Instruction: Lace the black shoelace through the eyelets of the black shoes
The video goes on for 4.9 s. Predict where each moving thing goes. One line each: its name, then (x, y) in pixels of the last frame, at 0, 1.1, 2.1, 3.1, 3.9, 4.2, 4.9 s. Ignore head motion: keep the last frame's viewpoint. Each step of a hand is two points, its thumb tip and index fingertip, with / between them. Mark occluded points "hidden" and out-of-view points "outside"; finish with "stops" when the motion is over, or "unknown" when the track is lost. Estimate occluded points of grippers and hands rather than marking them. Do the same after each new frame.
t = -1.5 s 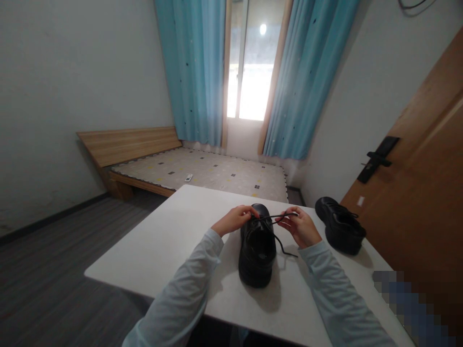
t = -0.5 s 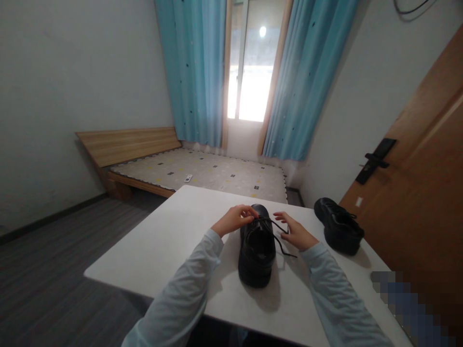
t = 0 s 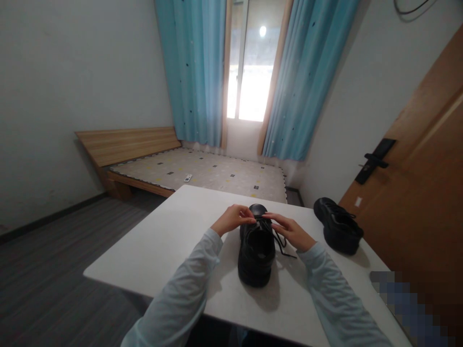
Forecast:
black shoelace: (266, 225) (264, 221) (260, 218) (263, 222) (260, 216) stops
left hand: (257, 221)/(253, 221) (261, 215)/(259, 214) (250, 213)/(253, 210) (254, 223)/(251, 223) (248, 202)/(246, 204) stops

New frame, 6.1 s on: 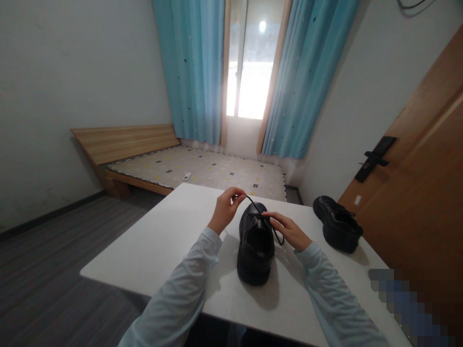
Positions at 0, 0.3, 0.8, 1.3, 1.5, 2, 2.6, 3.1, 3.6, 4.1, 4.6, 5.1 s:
black shoelace: (260, 213) (261, 216) (261, 217) (261, 218) (261, 218) (262, 217) (264, 215) (268, 215) (269, 218) (272, 215) stops
left hand: (245, 196)/(245, 197) (255, 209)/(252, 211) (254, 212)/(251, 212) (254, 214)/(252, 213) (255, 215)/(252, 211) (254, 214)/(256, 213) (253, 209)/(256, 213) (251, 204)/(255, 212) stops
right hand: (270, 220)/(262, 215) (270, 221)/(265, 215) (270, 221)/(270, 221) (268, 219)/(270, 220) (267, 218)/(269, 220) (266, 213)/(269, 218) (268, 216)/(271, 210) (272, 214)/(269, 212) (273, 218)/(273, 220) (280, 212)/(281, 214) (287, 206)/(287, 214) (284, 207)/(288, 215)

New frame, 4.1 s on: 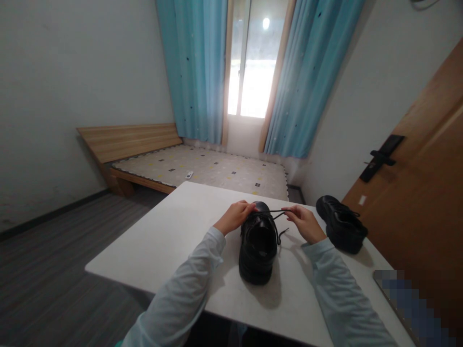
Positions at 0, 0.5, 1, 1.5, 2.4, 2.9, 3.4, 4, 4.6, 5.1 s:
left hand: (255, 204)/(258, 211) (254, 203)/(258, 211) (253, 204)/(258, 210) (252, 212)/(257, 211) (253, 211)/(257, 211) (254, 212)/(257, 211) (254, 212)/(257, 211) (252, 211)/(253, 209) (255, 216)/(252, 216) (254, 211)/(253, 213)
right hand: (284, 211)/(285, 214) (291, 205)/(291, 213) (289, 207)/(292, 215) (281, 218)/(285, 222) (290, 208)/(290, 212) (291, 207)/(293, 213) (291, 209)/(294, 214) (276, 217)/(273, 211) (269, 233)/(267, 213) (268, 233)/(267, 213)

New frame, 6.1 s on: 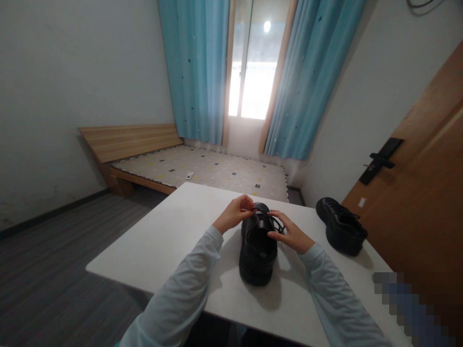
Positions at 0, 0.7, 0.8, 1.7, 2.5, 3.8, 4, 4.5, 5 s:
black shoelace: (267, 215) (265, 214) (264, 213) (260, 211) (262, 212) (260, 207) (268, 214) (279, 215) (278, 223)
left hand: (256, 214)/(252, 208) (248, 217)/(254, 212) (248, 216)/(254, 210) (246, 199)/(239, 193) (251, 214)/(250, 204) (253, 205)/(250, 198) (259, 211)/(256, 207) (258, 206)/(257, 204) (254, 211)/(253, 211)
right hand: (267, 234)/(266, 214) (267, 232)/(266, 214) (267, 232)/(266, 214) (268, 233)/(267, 214) (268, 233)/(268, 213) (273, 224)/(269, 214) (274, 221)/(272, 217) (296, 205)/(297, 207) (286, 232)/(286, 223)

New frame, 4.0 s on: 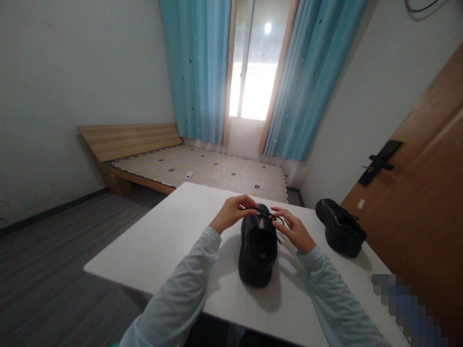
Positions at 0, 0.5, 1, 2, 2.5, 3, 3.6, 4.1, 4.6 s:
black shoelace: (268, 215) (279, 216) (277, 224) (275, 218) (273, 217) (272, 216) (257, 202) (247, 204) (259, 214)
left hand: (258, 212)/(256, 208) (258, 207)/(256, 204) (253, 212)/(253, 212) (251, 213)/(250, 213) (250, 212)/(250, 212) (251, 205)/(249, 207) (244, 193)/(241, 196) (231, 184)/(233, 189) (248, 213)/(248, 212)
right hand: (273, 222)/(271, 218) (295, 207)/(297, 208) (285, 234)/(286, 224) (270, 224)/(270, 207) (271, 226)/(265, 212) (272, 226)/(267, 211) (272, 226)/(269, 210) (271, 227)/(270, 210) (268, 226)/(270, 207)

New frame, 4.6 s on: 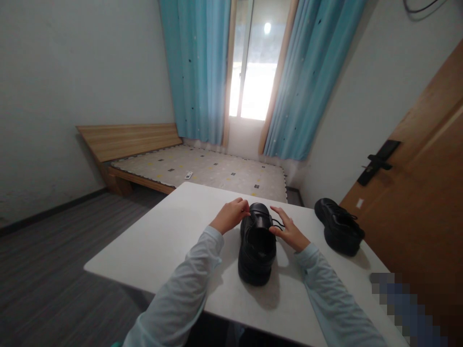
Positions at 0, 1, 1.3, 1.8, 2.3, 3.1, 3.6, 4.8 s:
black shoelace: (259, 214) (250, 211) (245, 206) (233, 199) (214, 197) (182, 197) (188, 206) (169, 224)
left hand: (248, 214)/(248, 213) (241, 198)/(240, 201) (235, 189)/(235, 193) (216, 181)/(214, 185) (192, 183)/(192, 188) (155, 190)/(158, 191) (200, 184)/(196, 184) (210, 212)/(197, 216)

